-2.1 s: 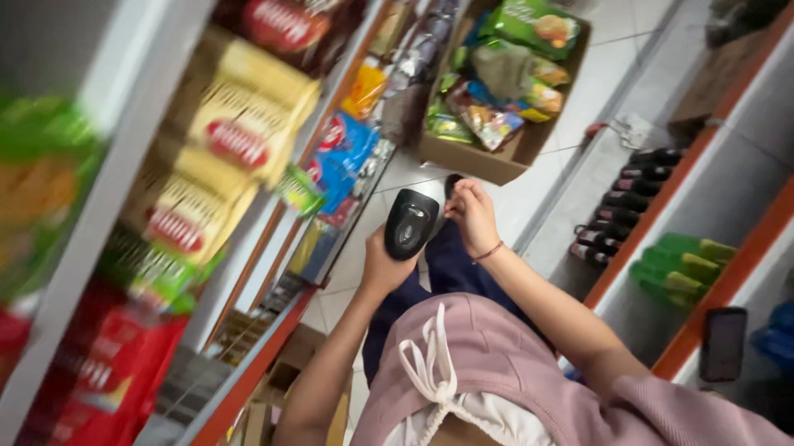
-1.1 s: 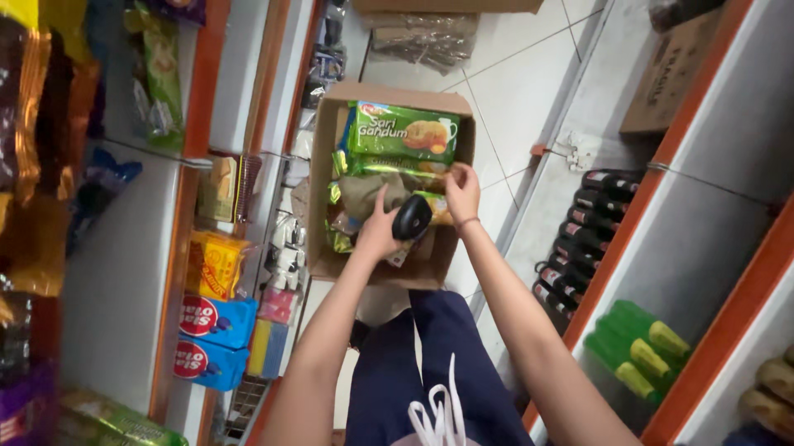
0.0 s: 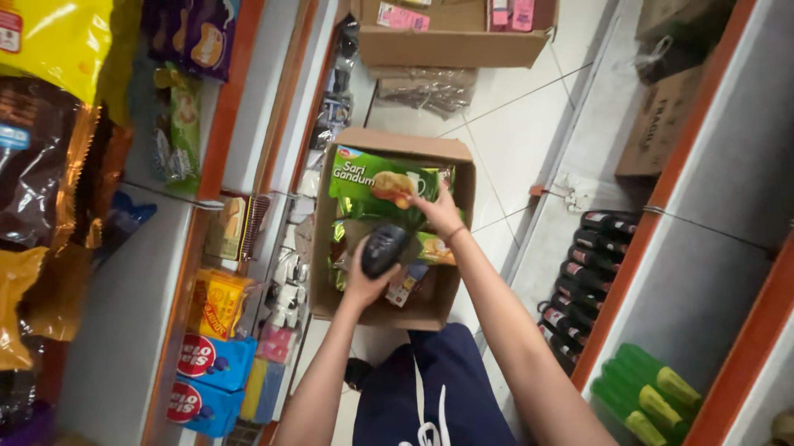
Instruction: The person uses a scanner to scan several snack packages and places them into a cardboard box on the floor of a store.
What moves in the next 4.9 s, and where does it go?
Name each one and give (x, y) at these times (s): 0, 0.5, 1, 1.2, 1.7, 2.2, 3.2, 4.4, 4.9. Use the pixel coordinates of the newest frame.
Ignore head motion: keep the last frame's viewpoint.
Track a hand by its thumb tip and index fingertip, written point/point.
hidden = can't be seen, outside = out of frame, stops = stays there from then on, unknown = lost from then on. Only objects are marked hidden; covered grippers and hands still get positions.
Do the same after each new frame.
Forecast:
black handheld barcode scanner: (385, 249) (273, 325) (248, 414) (237, 439) outside outside outside outside outside
large green Sari Gandum biscuit pack: (385, 183) outside outside outside outside outside outside outside outside
left hand: (399, 269)/(377, 238) (286, 335)/(297, 269) outside/(273, 352) outside/(258, 370) outside outside outside outside outside
right hand: (411, 200)/(436, 173) (430, 332)/(412, 304) (418, 392)/(407, 388) (440, 420)/(398, 333) outside/(348, 395) outside/(310, 401) outside outside outside

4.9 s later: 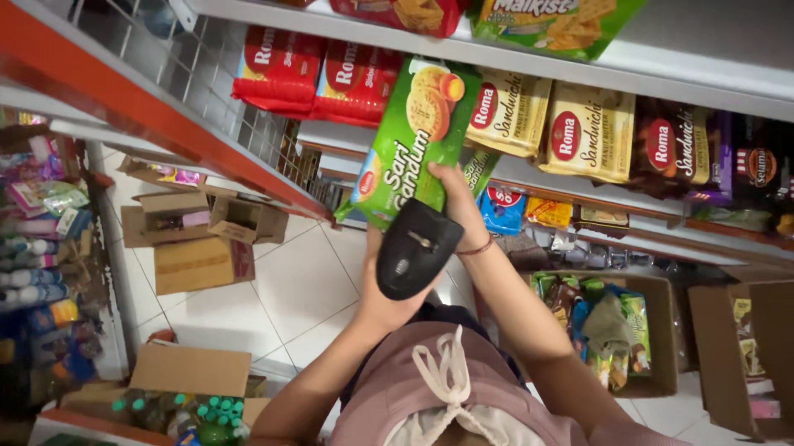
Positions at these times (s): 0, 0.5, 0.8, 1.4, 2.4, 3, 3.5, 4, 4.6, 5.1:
black handheld barcode scanner: (416, 249) (415, 223) (422, 225) (423, 213) (452, 259) (577, 353) (598, 376) (570, 375) (597, 339) (564, 331)
large green Sari Gandum biscuit pack: (412, 139) (425, 136) (425, 135) (453, 130) (473, 195) (473, 195) hidden hidden hidden hidden
olive green cloth: (608, 326) (608, 326) (608, 326) (608, 326) (608, 326) (608, 326) (608, 326) (576, 344) (596, 311) (488, 284)
left hand: (439, 268)/(410, 221) (437, 250)/(423, 206) (433, 248)/(423, 209) (433, 226)/(409, 169) (463, 272)/(460, 242) (581, 369)/(581, 355) (590, 389)/(593, 374) (557, 381)/(567, 374) (579, 347)/(600, 332) (561, 345)/(558, 331)
right hand: (430, 166)/(423, 144) (446, 183)/(444, 157) (444, 182)/(440, 158) (467, 183)/(484, 166) (529, 236)/(519, 232) (621, 392)/(608, 382) (570, 405)/(581, 402) (547, 380)/(557, 380) (547, 382)/(553, 382) (548, 386)/(546, 388)

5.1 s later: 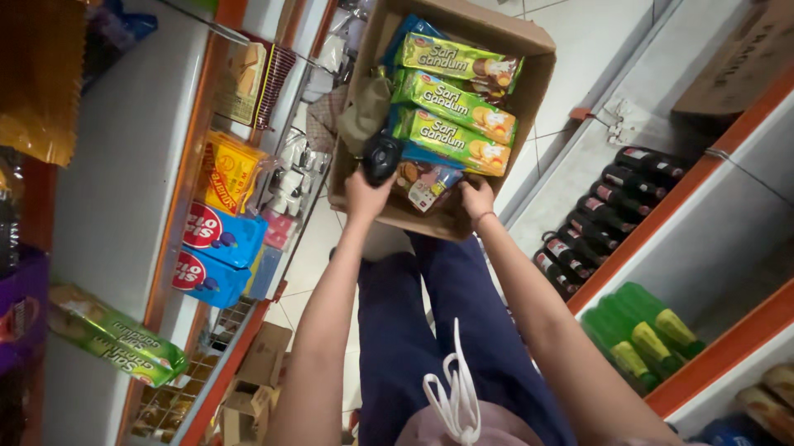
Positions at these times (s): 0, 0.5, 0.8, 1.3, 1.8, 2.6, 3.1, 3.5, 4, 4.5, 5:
black handheld barcode scanner: (381, 157) (389, 153) (414, 153) stops
open cardboard box of snacks: (440, 114) (440, 114) (449, 98) (434, 82) (428, 96) (414, 171) (394, 235) (369, 268) (354, 298) (347, 264) (318, 228)
left hand: (395, 173)/(379, 164) (407, 157)/(405, 164) (419, 168)/(415, 189) (385, 187)/(391, 205) (362, 174)/(358, 185) (334, 225)/(331, 234) (330, 306)/(327, 305) (320, 352)/(323, 350) (316, 377)/(321, 378) (323, 343)/(326, 347) (302, 312)/(305, 317)
right hand: (461, 180)/(469, 172) (492, 163)/(495, 158) (486, 103)/(503, 73) (481, 5)/outside (523, 32)/(523, 16) (515, 123)/(525, 119) (448, 192)/(463, 191) (407, 230)/(421, 227) (369, 257)/(371, 250) (347, 221)/(347, 211) (323, 185)/(325, 179)

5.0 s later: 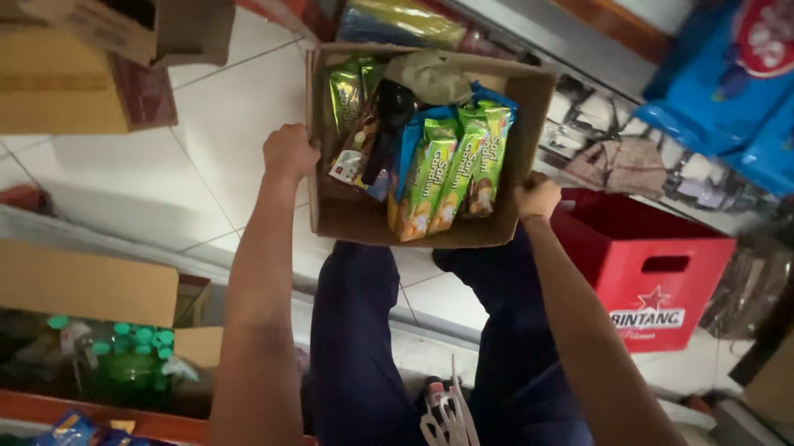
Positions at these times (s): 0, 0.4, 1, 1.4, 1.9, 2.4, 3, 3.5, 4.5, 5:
open cardboard box of snacks: (424, 145) (358, 173) (327, 166) (308, 157) (346, 176) stops
red Bintang plastic crate: (639, 270) (639, 270) (639, 270) (639, 270) (639, 270) (646, 305) (665, 305) (607, 304) (540, 310) (541, 286)
left hand: (318, 143)/(303, 144) (268, 213)/(263, 211) (256, 215)/(252, 222) (317, 201)/(311, 195) (485, 258)/(484, 251) (551, 295)/(549, 290) (534, 295)/(533, 291) (583, 258)/(579, 225) (527, 252)/(527, 243) (537, 243)/(535, 233)
right hand: (518, 178)/(524, 179) (467, 157)/(472, 163) (420, 128)/(425, 133) (416, 167)/(416, 166) (554, 235)/(563, 224) (614, 292)/(643, 286) (613, 278)/(630, 284) (572, 249)/(577, 264) (601, 294)/(609, 278) (582, 287)/(579, 282)

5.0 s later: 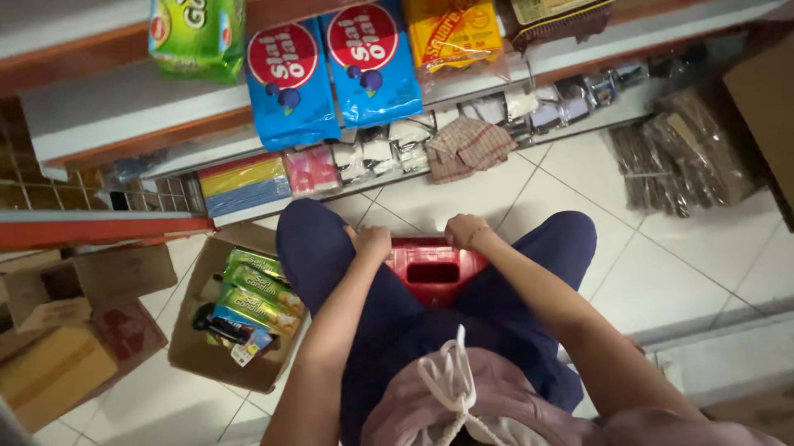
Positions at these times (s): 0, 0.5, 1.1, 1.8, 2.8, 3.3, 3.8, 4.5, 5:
open cardboard box of snacks: (242, 307) (242, 307) (242, 307) (242, 307) (242, 307) (242, 307) (302, 354) (313, 344) (315, 375)
red Bintang plastic crate: (432, 269) (433, 265) (404, 296) stops
red and white checkered cloth: (469, 149) (469, 149) (446, 165) (461, 161) (321, 313) (295, 384) (356, 347) stops
left hand: (384, 245)/(382, 239) (391, 254)/(394, 243) (415, 218)/(418, 203) (450, 169)/(450, 154) (266, 357)/(232, 341) (261, 415)/(240, 426) (285, 435)/(284, 435) (286, 429)/(289, 428) outside
right hand: (455, 245)/(451, 243) (458, 237)/(450, 229) (467, 166)/(467, 153) (478, 148)/(493, 126) (296, 327)/(279, 320) (279, 364)/(266, 360) (305, 321)/(310, 299) (313, 307)/(325, 293) (308, 324)/(316, 313)

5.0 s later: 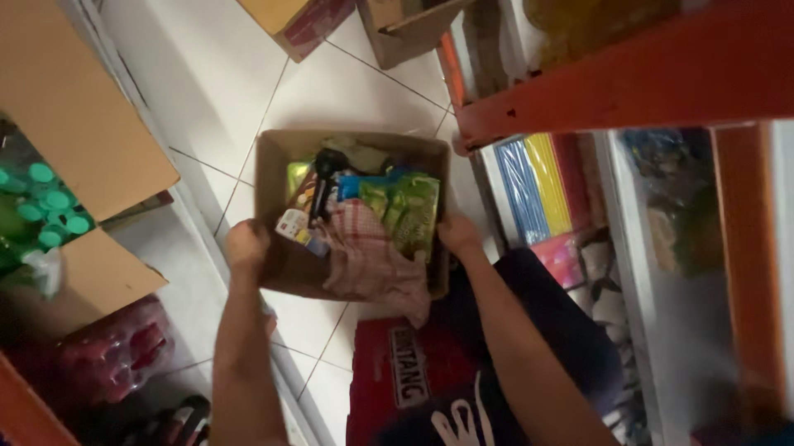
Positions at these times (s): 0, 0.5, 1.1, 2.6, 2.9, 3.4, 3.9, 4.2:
open cardboard box of snacks: (352, 216) (347, 210) (681, 401) (675, 399) (704, 372) (684, 361) (667, 339) (664, 341)
left hand: (262, 223)/(260, 227) (193, 246)/(180, 251) (322, 270)/(305, 257) (746, 332)/(717, 322) outside/(774, 278) (754, 270)/(729, 252) (704, 246)/(688, 237) (706, 250)/(693, 237)
right hand: (438, 221)/(446, 224) (483, 187)/(496, 195) outside outside outside outside outside outside

